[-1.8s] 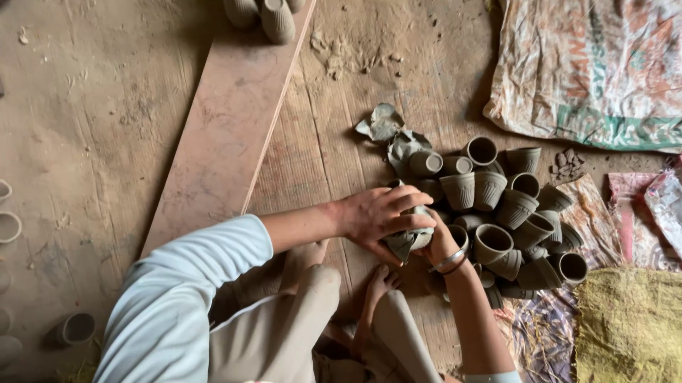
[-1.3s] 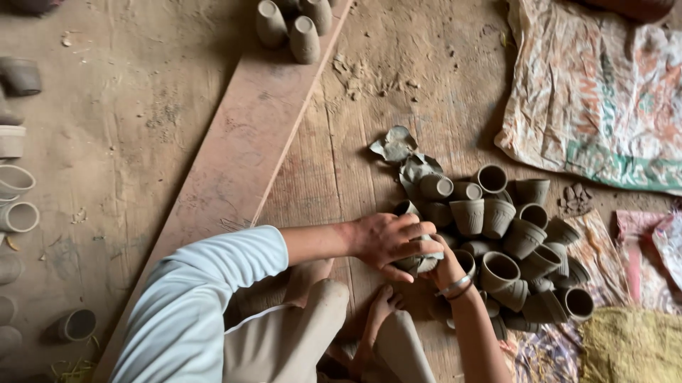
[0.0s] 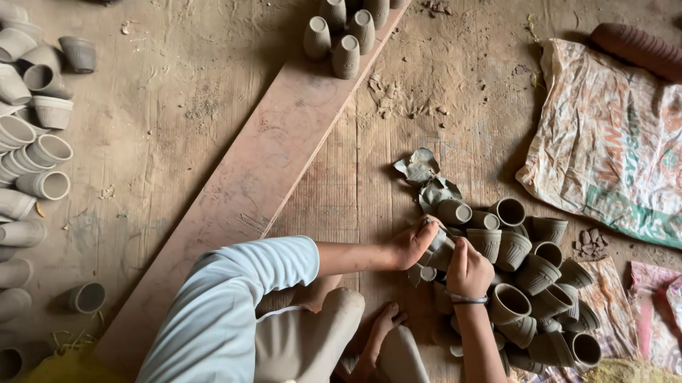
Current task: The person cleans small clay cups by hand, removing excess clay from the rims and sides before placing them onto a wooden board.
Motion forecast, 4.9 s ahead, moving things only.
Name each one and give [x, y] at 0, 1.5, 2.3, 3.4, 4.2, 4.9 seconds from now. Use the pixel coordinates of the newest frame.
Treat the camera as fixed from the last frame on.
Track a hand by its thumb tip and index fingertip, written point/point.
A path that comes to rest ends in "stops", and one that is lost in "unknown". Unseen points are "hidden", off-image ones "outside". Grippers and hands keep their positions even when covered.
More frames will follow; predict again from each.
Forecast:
grey clay-covered wiping scrap: [430, 243] [437, 271] [440, 261] [447, 257] [446, 260] [439, 271]
small grey clay cup: [443, 252] [443, 272] [446, 261] [453, 256] [452, 259] [444, 269]
left hand: [433, 222]/[441, 226] [438, 271]/[458, 258] [443, 255]/[457, 243] [445, 260]/[454, 249] [444, 258]/[462, 243] [428, 283]/[458, 269]
right hand: [463, 243]/[453, 245] [447, 252]/[432, 255] [459, 248]/[443, 246] [467, 240]/[448, 238] [467, 240]/[448, 238] [447, 252]/[432, 249]

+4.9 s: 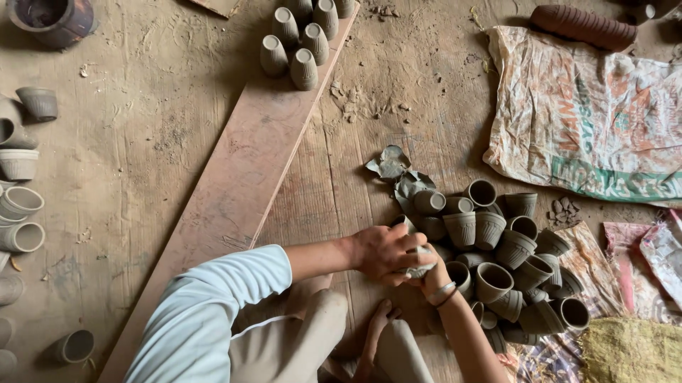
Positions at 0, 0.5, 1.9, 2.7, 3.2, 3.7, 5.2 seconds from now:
grey clay-covered wiping scrap: [417, 264] [404, 246] [311, 177] [292, 133] [344, 211] [355, 239] [382, 226]
small grey clay cup: [423, 262] [416, 248] [467, 205] [435, 193] stops
small grey clay cup: hidden hidden hidden hidden [369, 215] [380, 234] [398, 232]
small grey clay cup: [304, 69] [304, 69] [304, 69] [308, 92] [334, 191] [309, 206] [309, 206]
left hand: [409, 277]/[433, 259] [401, 229]/[410, 225] [301, 153]/[314, 171] [298, 115]/[295, 104] [355, 201]/[365, 195] [361, 219]/[375, 226] [376, 215]/[392, 216]
right hand: [427, 246]/[413, 245] [429, 233]/[425, 248] [475, 197]/[489, 197] [419, 199]/[434, 180] [356, 240]/[377, 214] [368, 252]/[385, 219] [410, 217]/[407, 218]

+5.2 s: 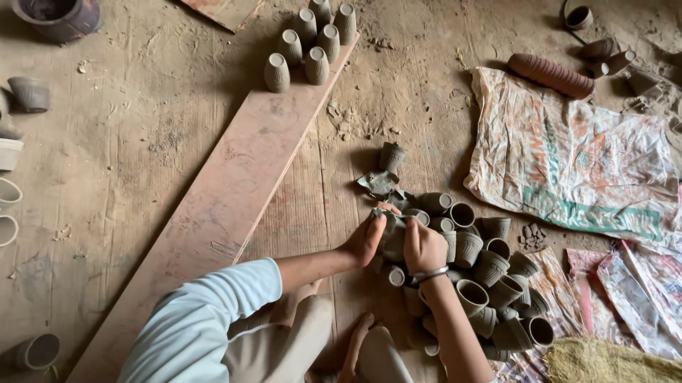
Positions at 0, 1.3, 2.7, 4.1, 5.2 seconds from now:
grey clay-covered wiping scrap: [386, 229] [396, 259] [333, 245] [367, 198] [377, 230]
small grey clay cup: [399, 236] [402, 258] [437, 223] [465, 195] [465, 195]
small grey clay cup: [391, 157] [391, 157] [391, 157] [339, 154] [366, 226]
left hand: [382, 217]/[395, 220] [392, 264]/[400, 248] [330, 225]/[338, 245] [379, 190]/[371, 193] [379, 208]/[393, 211]
right hand: [410, 223]/[406, 225] [397, 248]/[386, 252] [442, 221]/[456, 220] [428, 201]/[431, 186] [395, 229]/[386, 233]

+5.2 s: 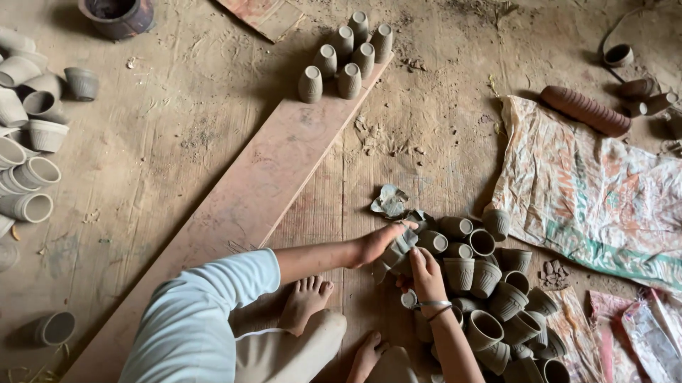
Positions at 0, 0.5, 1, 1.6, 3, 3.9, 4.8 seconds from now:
grey clay-covered wiping scrap: [397, 249] [417, 266] [401, 271] [416, 274] [383, 251] [396, 266] [387, 265]
small grey clay cup: [406, 259] [422, 266] [411, 279] [421, 276] [392, 257] [400, 271] [393, 272]
left hand: [403, 228]/[416, 232] [411, 270]/[427, 253] [403, 253]/[411, 264] [411, 276]/[419, 263] [382, 239]/[390, 240] [393, 266]/[401, 254] [385, 253]/[392, 252]
right hand: [415, 250]/[405, 253] [440, 253]/[419, 252] [427, 271]/[422, 267] [431, 264]/[421, 265] [396, 260]/[392, 249] [410, 266]/[386, 268] [403, 264]/[388, 267]

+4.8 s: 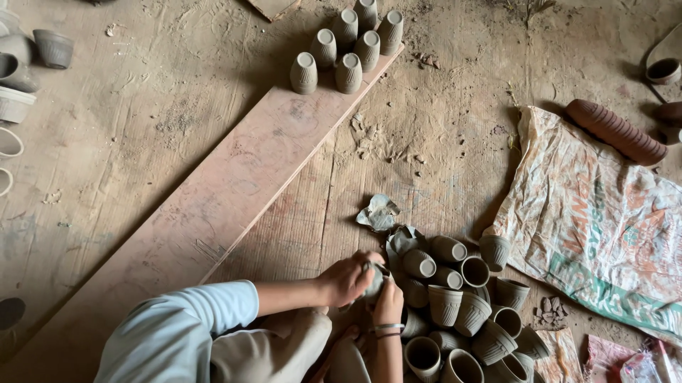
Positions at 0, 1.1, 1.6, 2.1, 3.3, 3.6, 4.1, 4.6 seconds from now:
grey clay-covered wiping scrap: [372, 280] [356, 280] [314, 93] [298, 126] [334, 232] [349, 242] [356, 258] [353, 251]
small grey clay cup: [378, 287] [366, 290] [443, 237] [431, 237] stops
small grey clay cup: [304, 72] hidden [307, 83] [305, 99] hidden hidden [335, 231] [335, 231]
small grey clay cup: hidden hidden hidden hidden [428, 269] [402, 269] [370, 282] [375, 275]
left hand: [372, 267]/[380, 265] [356, 258]/[367, 264] [318, 98]/[308, 72] [301, 108]/[291, 94] [330, 247]/[339, 228] [364, 224]/[372, 221] [367, 233]/[385, 242] [362, 225]/[379, 231]
right hand: [392, 277]/[376, 277] [377, 276]/[374, 288] [436, 242]/[457, 231] [422, 246]/[436, 226] [439, 281]/[449, 253] [428, 275]/[410, 261] [376, 276]/[373, 269] [395, 269]/[381, 267]

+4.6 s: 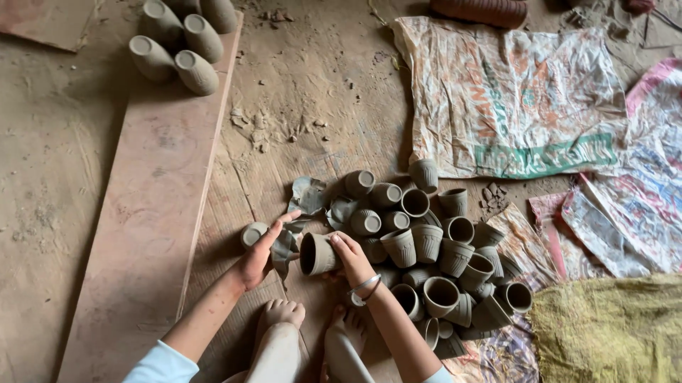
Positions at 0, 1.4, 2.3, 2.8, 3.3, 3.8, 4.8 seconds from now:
grey clay-covered wiping scrap: [283, 248] [300, 253] [312, 253] [297, 272] [280, 269] [259, 238] [285, 223]
small grey clay cup: [255, 236] [255, 236] [255, 236] [255, 236] [255, 236] [265, 231] [334, 202]
small grey clay cup: [320, 254] [316, 254] [320, 251] [313, 267] [410, 162] [388, 161] [403, 159]
left hand: [277, 221]/[300, 214] [286, 232]/[306, 235] [305, 252]/[308, 232] [287, 248]/[310, 256] [267, 248]/[287, 254] [267, 247]/[259, 222] [270, 205]/[293, 211]
right hand: [334, 239]/[322, 243] [317, 248]/[318, 241] [330, 237]/[318, 241] [314, 262]/[322, 261] [421, 167]/[423, 162] [389, 173]/[404, 165] [332, 228]/[333, 201]

